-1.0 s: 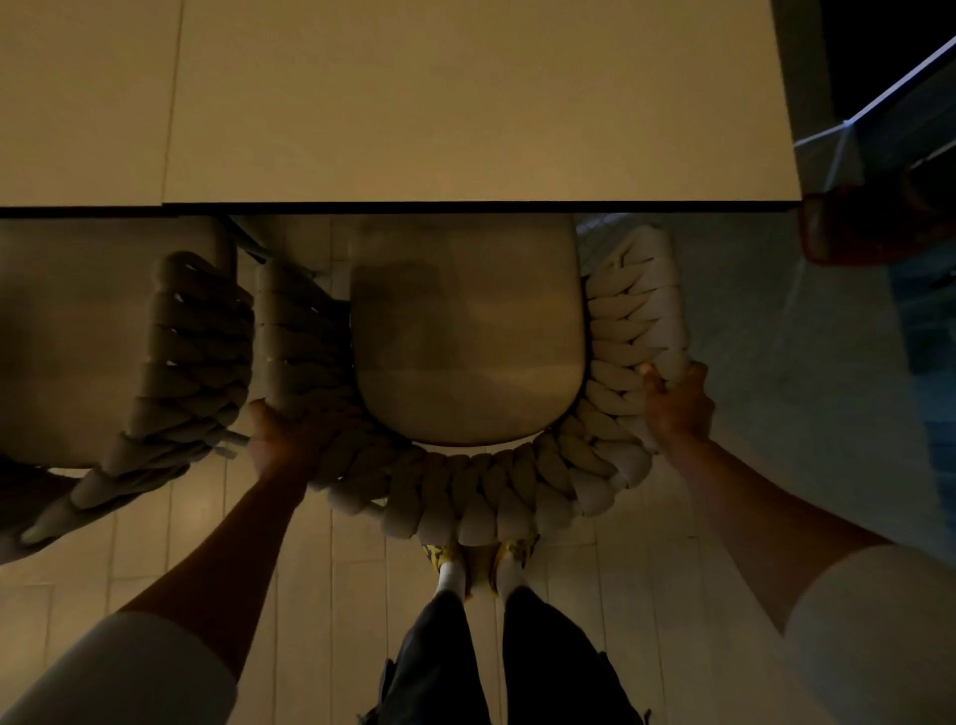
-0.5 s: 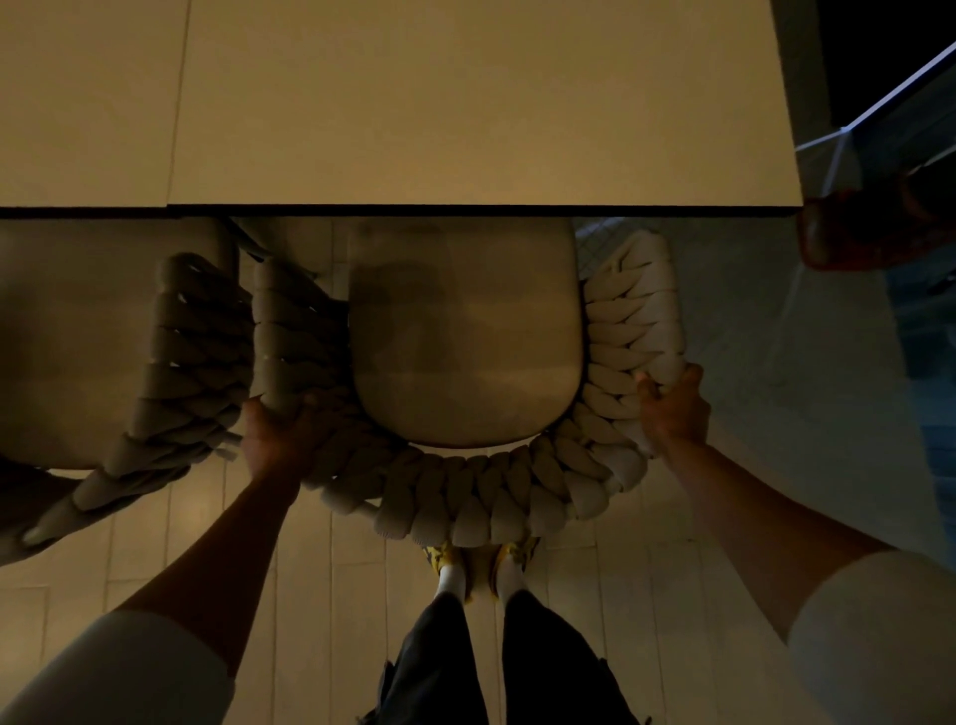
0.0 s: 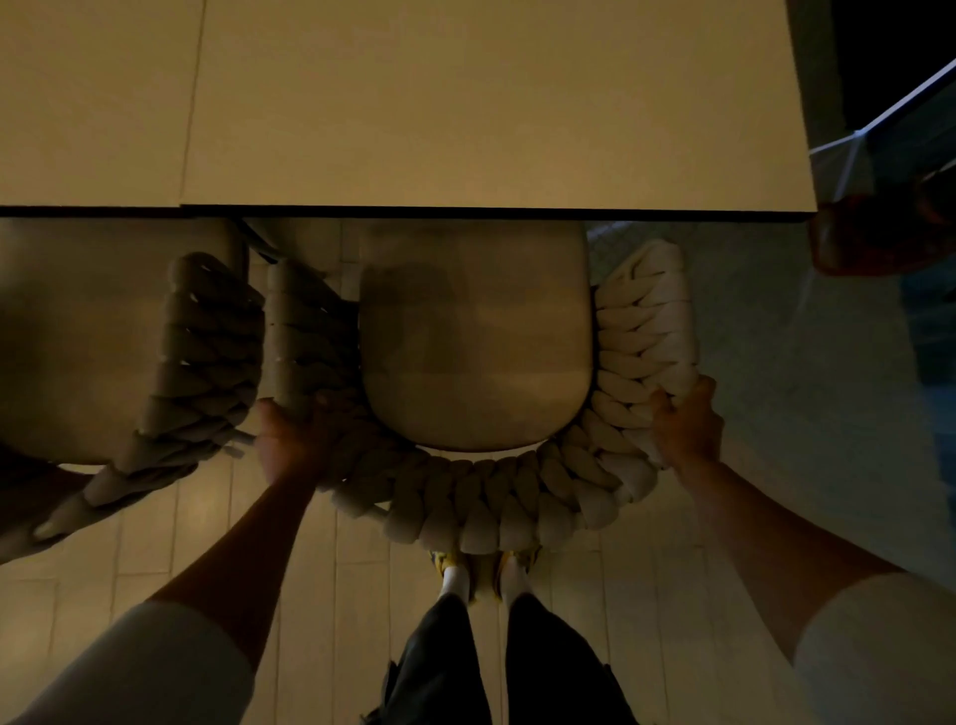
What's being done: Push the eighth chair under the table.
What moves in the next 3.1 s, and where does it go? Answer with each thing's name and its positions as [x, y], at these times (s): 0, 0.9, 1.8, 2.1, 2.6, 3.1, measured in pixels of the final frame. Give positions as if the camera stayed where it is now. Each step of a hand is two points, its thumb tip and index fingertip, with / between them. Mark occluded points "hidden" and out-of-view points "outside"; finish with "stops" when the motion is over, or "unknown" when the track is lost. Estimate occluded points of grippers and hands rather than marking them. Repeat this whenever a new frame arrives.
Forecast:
left hand: [325, 396]/[286, 403] [335, 386]/[297, 384] [334, 392]/[295, 391] [342, 398]/[278, 380] [424, 443]/[396, 414] [437, 388]/[401, 361]
right hand: [655, 390]/[687, 385] [661, 376]/[698, 373] [662, 386]/[699, 384] [657, 395]/[705, 380] [542, 441]/[570, 407] [524, 395]/[557, 354]

